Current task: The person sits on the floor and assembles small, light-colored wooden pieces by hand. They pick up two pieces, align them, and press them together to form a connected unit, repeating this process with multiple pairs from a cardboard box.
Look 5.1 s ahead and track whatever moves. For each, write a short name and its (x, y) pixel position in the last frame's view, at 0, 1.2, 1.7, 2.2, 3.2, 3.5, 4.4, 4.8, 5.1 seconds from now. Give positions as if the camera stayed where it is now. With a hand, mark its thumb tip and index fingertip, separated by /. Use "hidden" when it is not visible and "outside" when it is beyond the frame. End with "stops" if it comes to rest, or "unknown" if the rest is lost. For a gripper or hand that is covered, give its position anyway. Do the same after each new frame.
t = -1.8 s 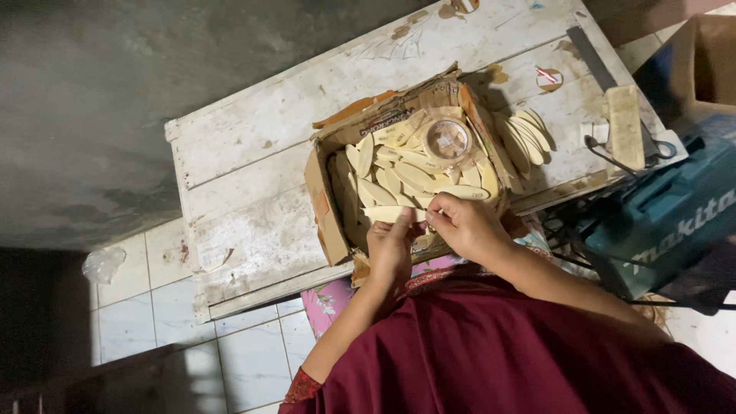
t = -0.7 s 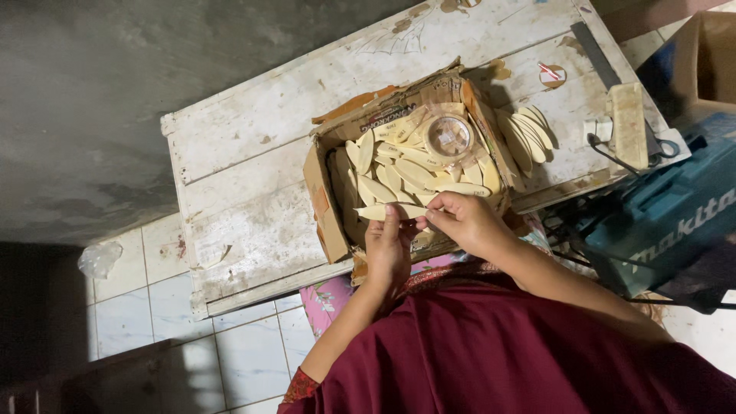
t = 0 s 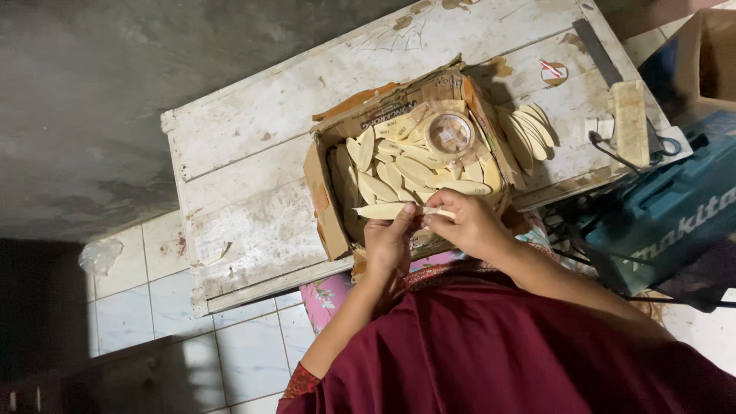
pale leaf-shaped wooden piece: (388, 210) (396, 212) (388, 211) (392, 211) (406, 201) (404, 200) (408, 200) (421, 209) (433, 215)
thin roll of cream tape: (440, 214) (436, 219) (446, 209) (444, 217) (452, 201) (446, 200) (444, 201) (451, 192) (454, 192)
left hand: (412, 203)/(411, 206) (423, 212)/(419, 216) (415, 209)/(410, 213) (419, 211)/(414, 216) (419, 206)/(420, 220) (414, 199)/(416, 219) (414, 197)/(421, 215) (432, 221)/(430, 231) (440, 228)/(437, 234)
right hand: (429, 221)/(424, 211) (438, 211)/(425, 209) (439, 219)/(429, 196) (434, 220)/(425, 205) (441, 198)/(435, 190) (430, 214)/(430, 187) (429, 212)/(431, 190) (443, 191)/(449, 171) (442, 195)/(449, 172)

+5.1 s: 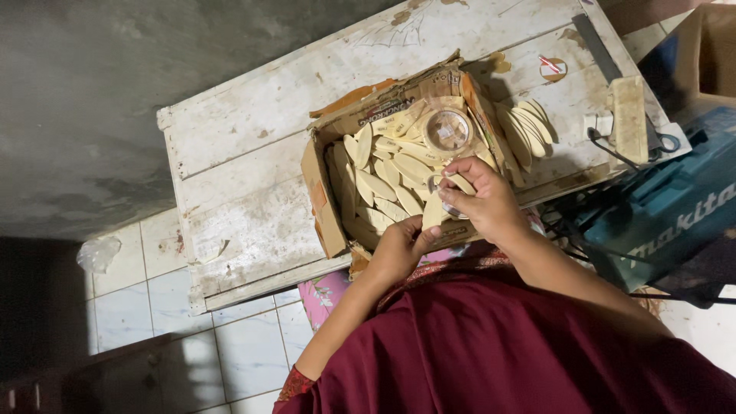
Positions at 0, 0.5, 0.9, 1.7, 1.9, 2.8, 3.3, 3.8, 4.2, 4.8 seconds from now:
pale leaf-shaped wooden piece: (432, 214) (422, 209) (421, 209) (425, 214) (425, 211) (419, 203) (420, 198) (418, 200) stops
thin roll of cream tape: (453, 191) (447, 199) (445, 202) (449, 201) (448, 206) (440, 191) (444, 197) (441, 203) (452, 184) (438, 197)
left hand: (439, 227)/(437, 233) (423, 209)/(425, 212) (426, 210)/(428, 213) (427, 217)/(427, 221) (428, 219)/(422, 217) (422, 207)/(427, 208) (426, 216)/(420, 209) (424, 215)/(423, 214) (415, 210)/(417, 213) (423, 205)/(423, 206)
right hand: (441, 194)/(449, 170) (435, 208)/(435, 181) (434, 206)/(432, 187) (438, 203)/(433, 188) (440, 212)/(432, 196) (428, 200)/(430, 179) (431, 204)/(425, 186) (434, 207)/(423, 193) (442, 190)/(437, 176) (427, 204)/(421, 188)

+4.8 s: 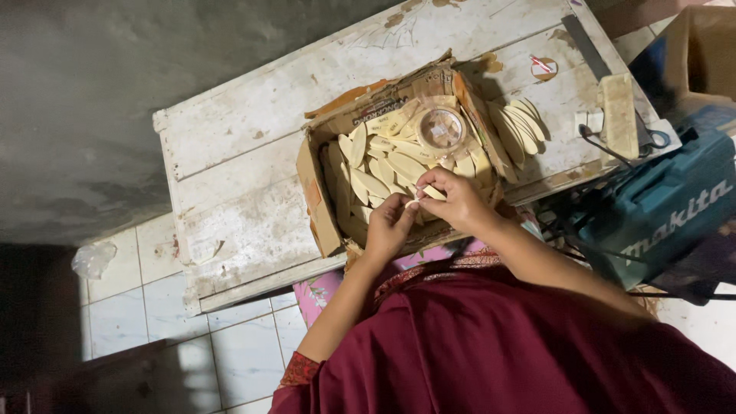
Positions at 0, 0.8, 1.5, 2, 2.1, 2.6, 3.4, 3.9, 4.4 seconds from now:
pale leaf-shaped wooden piece: (411, 204) (419, 208) (404, 198) (409, 200) (409, 200) (410, 202) (393, 203) stops
thin roll of cream tape: (432, 194) (437, 183) (427, 188) (426, 191) (426, 192) (425, 208) (421, 205) (418, 211) (420, 214)
left hand: (418, 204)/(418, 205) (420, 212)/(421, 212) (407, 196)/(410, 200) (412, 202)/(414, 202) (415, 204)/(414, 202) (414, 205)/(414, 203) (409, 200)/(404, 194) (405, 199)/(402, 200) (407, 205)/(406, 204)
right hand: (421, 202)/(416, 186) (424, 181)/(422, 172) (421, 187)/(419, 176) (413, 196)/(414, 179) (413, 195)/(414, 180) (413, 194)/(417, 179) (419, 214)/(408, 194) (411, 225)/(396, 189) (418, 224)/(399, 191)

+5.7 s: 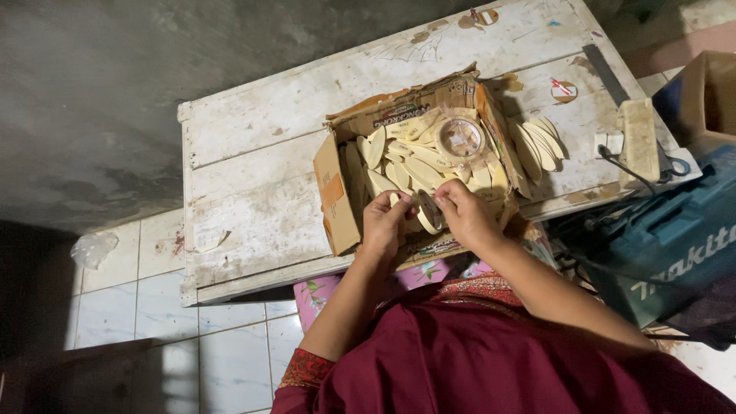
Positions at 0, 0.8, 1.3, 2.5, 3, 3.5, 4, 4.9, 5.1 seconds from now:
pale leaf-shaped wooden piece: (394, 201) (397, 201) (406, 197) (425, 203) stops
thin roll of cream tape: (429, 214) (429, 219) (429, 202) (441, 192) (445, 213) (435, 216) stops
left hand: (412, 196)/(410, 197) (413, 198)/(412, 198) (413, 195)/(418, 188) (426, 204)/(429, 210) (420, 206)/(412, 201) (419, 209)/(418, 203) (421, 210)/(421, 205) stops
right hand: (441, 202)/(438, 197) (418, 214)/(415, 197) (427, 201)/(422, 197) (430, 206)/(442, 172) (435, 204)/(431, 202) (428, 210)/(429, 208) (428, 204)/(428, 203) stops

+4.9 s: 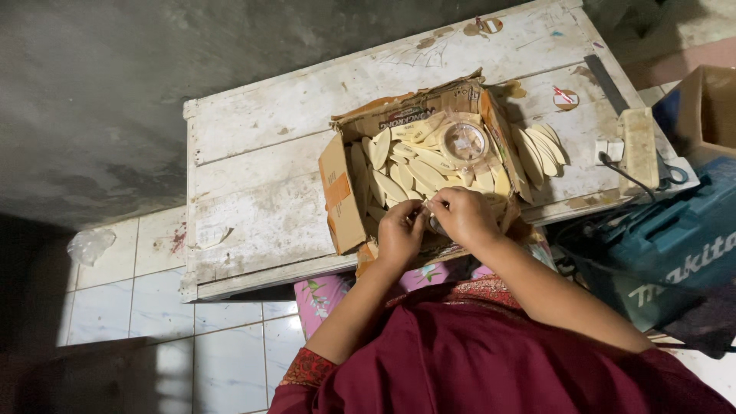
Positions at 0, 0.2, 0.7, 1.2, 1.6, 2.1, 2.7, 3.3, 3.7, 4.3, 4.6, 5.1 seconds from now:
left hand: (428, 213)/(425, 206) (428, 213)/(424, 206) (425, 205)/(428, 208) (416, 201)/(417, 203) (408, 198)/(414, 205) (426, 210)/(424, 210) (422, 209)/(418, 205) (423, 211)/(420, 204) (422, 210)/(421, 205) (417, 206)/(421, 206) (416, 204)/(420, 203) (405, 200)/(406, 203)
right hand: (432, 205)/(433, 208) (430, 205)/(432, 207) (431, 209)/(434, 211) (433, 214)/(431, 210) (430, 219)/(424, 204) (442, 208)/(434, 201) (429, 215)/(424, 206) (428, 213)/(423, 207) (427, 212)/(424, 209) (427, 214)/(422, 209) (427, 215)/(420, 205) (423, 222)/(421, 200)

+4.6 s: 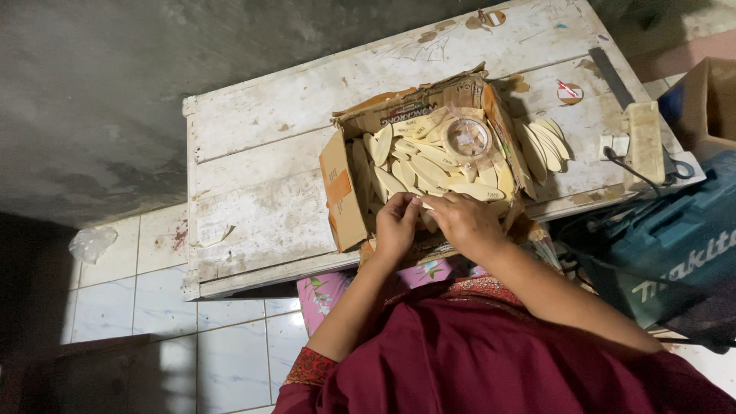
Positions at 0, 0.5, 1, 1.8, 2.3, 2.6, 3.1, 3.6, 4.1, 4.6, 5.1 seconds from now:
left hand: (418, 201)/(423, 200) (408, 197)/(408, 200) (422, 202)/(422, 203) stops

